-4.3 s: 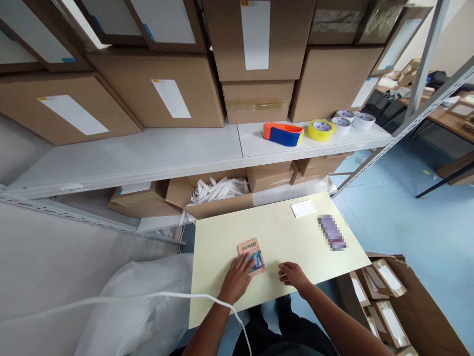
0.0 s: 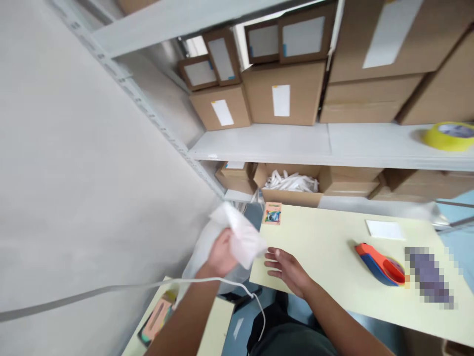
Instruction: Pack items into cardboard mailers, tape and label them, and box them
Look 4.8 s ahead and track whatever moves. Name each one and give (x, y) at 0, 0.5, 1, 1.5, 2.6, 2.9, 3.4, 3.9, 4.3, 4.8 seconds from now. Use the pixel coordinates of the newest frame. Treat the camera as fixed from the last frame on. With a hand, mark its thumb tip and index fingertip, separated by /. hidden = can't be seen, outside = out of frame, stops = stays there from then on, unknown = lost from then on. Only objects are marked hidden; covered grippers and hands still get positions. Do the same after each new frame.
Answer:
small peach picture book: (273, 214) (273, 214) (273, 210) (274, 213) (328, 266) (328, 267) (327, 261) (312, 260) (306, 260) (301, 265)
white foam wrapping sheet: hidden (309, 251) (312, 266) (311, 264) (310, 261) (311, 263) (315, 261) (309, 261) (305, 262) (301, 267)
right hand: (277, 252)/(268, 254) (345, 260)/(339, 265) (347, 273)/(346, 279) (346, 279)/(347, 280) (346, 270)/(339, 270) (342, 268)/(338, 272) (336, 269)/(336, 266) (322, 259)/(318, 244) (317, 261)/(316, 259) (304, 261)/(306, 260)

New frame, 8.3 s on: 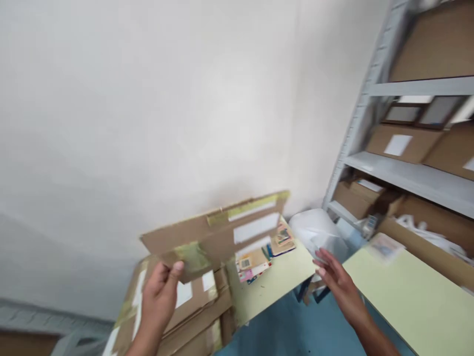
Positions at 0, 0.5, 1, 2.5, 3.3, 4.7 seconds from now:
orange and blue tape dispenser: outside outside outside outside outside (450, 292)
small cardboard mailer box: (218, 235) (453, 284) outside (461, 307) (470, 292) (446, 296)
left hand: (183, 263)/(184, 258) (374, 250)/(369, 247) (447, 268)/(434, 264) (430, 279)/(412, 262) (445, 272)/(441, 279) (405, 270)/(404, 272)
right hand: (321, 269)/(318, 253) outside outside outside outside (459, 290)/(468, 299)

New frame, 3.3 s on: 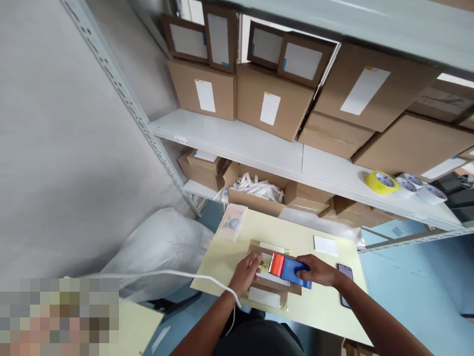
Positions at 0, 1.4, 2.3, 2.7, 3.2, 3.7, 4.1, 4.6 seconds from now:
orange and blue tape dispenser: (290, 270) (267, 264) (265, 264) (309, 277) (307, 278) (320, 287) (325, 293) (328, 300)
left hand: (261, 256)/(263, 255) (244, 258)/(245, 257) (257, 272)/(255, 244) (255, 270)/(254, 245) (278, 299)/(286, 254) (266, 289)/(283, 264) (265, 287)/(283, 266) (271, 288)/(288, 271)
right hand: (300, 275)/(297, 274) (270, 267)/(276, 268) (267, 265)/(275, 268) (310, 278)/(314, 280) (311, 282)/(312, 283) (323, 288)/(325, 289) (325, 293)/(329, 292) (306, 285)/(306, 286)

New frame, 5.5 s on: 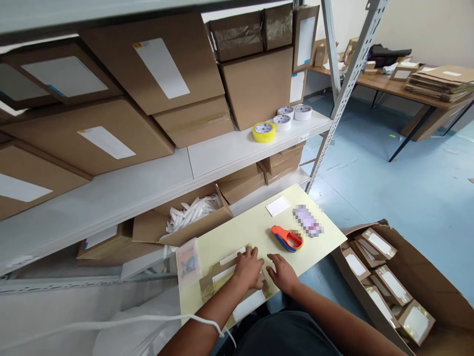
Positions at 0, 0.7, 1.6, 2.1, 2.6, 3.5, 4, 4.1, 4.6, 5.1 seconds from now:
small peach picture book: (189, 262) (189, 262) (187, 261) (183, 271) (236, 258) hidden hidden hidden hidden hidden
white foam wrapping sheet: (189, 263) (189, 263) (187, 262) (182, 272) (235, 258) (232, 269) (232, 269) (232, 269) hidden hidden
orange and blue tape dispenser: (287, 238) (287, 238) (287, 238) (287, 238) (287, 238) (287, 238) (287, 238) (287, 238) (286, 239) (274, 233)
small cardboard mailer box: (235, 282) (238, 266) (244, 280) (246, 282) (245, 281) (237, 272) (236, 273) (237, 272) (243, 276) (244, 270)
left hand: (259, 284)/(260, 264) (216, 306)/(215, 286) (197, 264)/(188, 262) (186, 267)/(182, 270) (229, 272)/(225, 255) (218, 286)/(219, 276) (219, 289)/(208, 274) (218, 286)/(201, 272) (220, 287)/(219, 288) (219, 281)/(216, 275)
right hand: (268, 267)/(266, 255) (257, 263)/(250, 265) (265, 282)/(262, 283) (266, 284)/(264, 285) (262, 283)/(265, 283) (265, 282)/(257, 271) (261, 272)/(256, 256) (262, 268)/(258, 248) (278, 251)/(276, 242) (272, 241)/(275, 243)

